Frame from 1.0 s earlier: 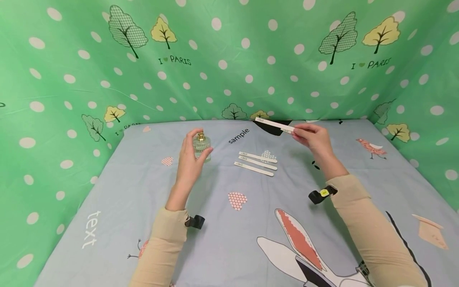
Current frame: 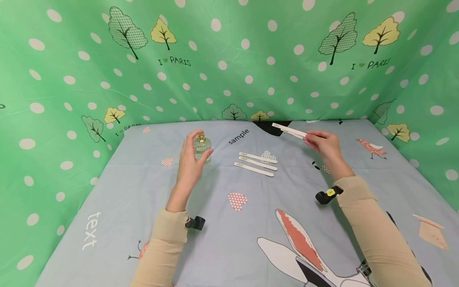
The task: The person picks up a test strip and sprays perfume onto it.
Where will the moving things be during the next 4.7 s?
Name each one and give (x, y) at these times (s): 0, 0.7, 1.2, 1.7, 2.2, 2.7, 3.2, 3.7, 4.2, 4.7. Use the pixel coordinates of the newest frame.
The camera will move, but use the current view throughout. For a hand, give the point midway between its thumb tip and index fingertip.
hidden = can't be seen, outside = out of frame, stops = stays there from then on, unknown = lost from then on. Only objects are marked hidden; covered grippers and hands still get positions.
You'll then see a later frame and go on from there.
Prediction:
white paper test strip: (290, 130) (294, 134) (295, 137) (295, 138) stops
right hand: (307, 134) (309, 137) (310, 139) (310, 141) (313, 142) (313, 143) (309, 142) (303, 143) (297, 144) (290, 146)

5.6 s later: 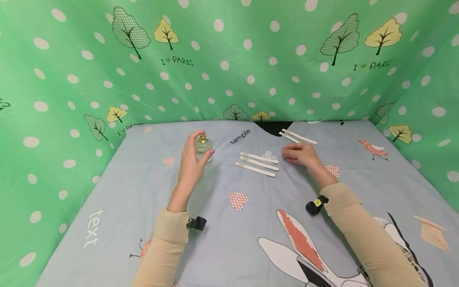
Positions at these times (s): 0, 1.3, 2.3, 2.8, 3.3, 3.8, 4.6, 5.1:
white paper test strip: (260, 158) (260, 158) (260, 158) (260, 157) (260, 157) (260, 150) (256, 141) (253, 139)
right hand: (282, 150) (277, 155) (274, 160) (274, 161) (275, 160) (275, 152) (272, 143) (269, 141)

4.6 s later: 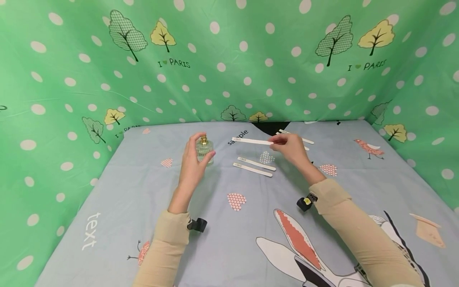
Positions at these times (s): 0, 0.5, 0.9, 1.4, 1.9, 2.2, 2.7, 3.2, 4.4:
white paper test strip: (253, 141) (250, 140) (248, 139) (246, 138) (244, 138) (242, 137) (240, 139) (236, 139) (239, 138)
right hand: (268, 143) (265, 141) (264, 140) (262, 139) (260, 138) (259, 138) stops

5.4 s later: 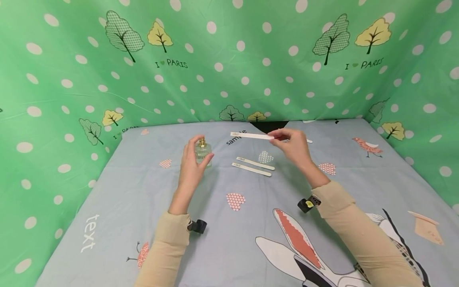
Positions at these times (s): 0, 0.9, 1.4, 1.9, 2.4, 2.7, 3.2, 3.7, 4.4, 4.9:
white paper test strip: (252, 136) (266, 136) (276, 136) (282, 137) (286, 140) (285, 141) (286, 144) (278, 134) stops
right hand: (268, 137) (282, 137) (290, 138) (295, 139) (298, 143) (298, 146) (300, 148) (287, 148) (275, 154) (270, 160)

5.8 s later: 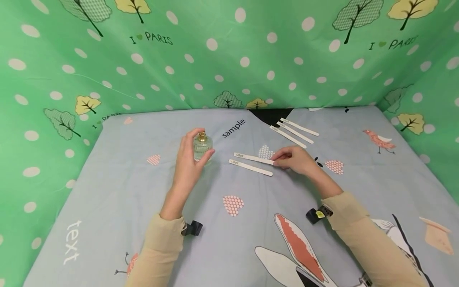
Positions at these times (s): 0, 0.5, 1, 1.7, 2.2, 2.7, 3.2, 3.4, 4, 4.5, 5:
white paper test strip: (255, 159) (251, 138) (243, 132) (236, 132) (243, 132) (253, 131) (264, 132) (269, 133) (280, 136) (283, 138) (285, 140)
right hand: (272, 161) (269, 144) (262, 137) (255, 137) (261, 136) (270, 136) (281, 138) (286, 138) (294, 141) (297, 143) (300, 145)

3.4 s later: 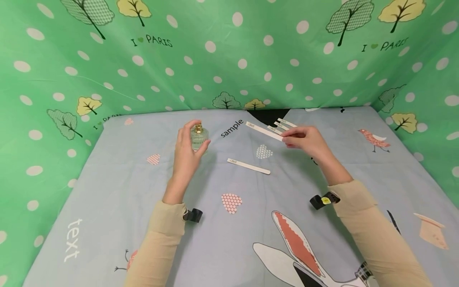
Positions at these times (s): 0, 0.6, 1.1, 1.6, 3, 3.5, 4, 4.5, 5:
white paper test strip: (265, 132) (276, 135) (279, 137) (281, 139) stops
right hand: (281, 137) (290, 140) (293, 141) (296, 144) (282, 157) (272, 161) (268, 164) (266, 168) (265, 173)

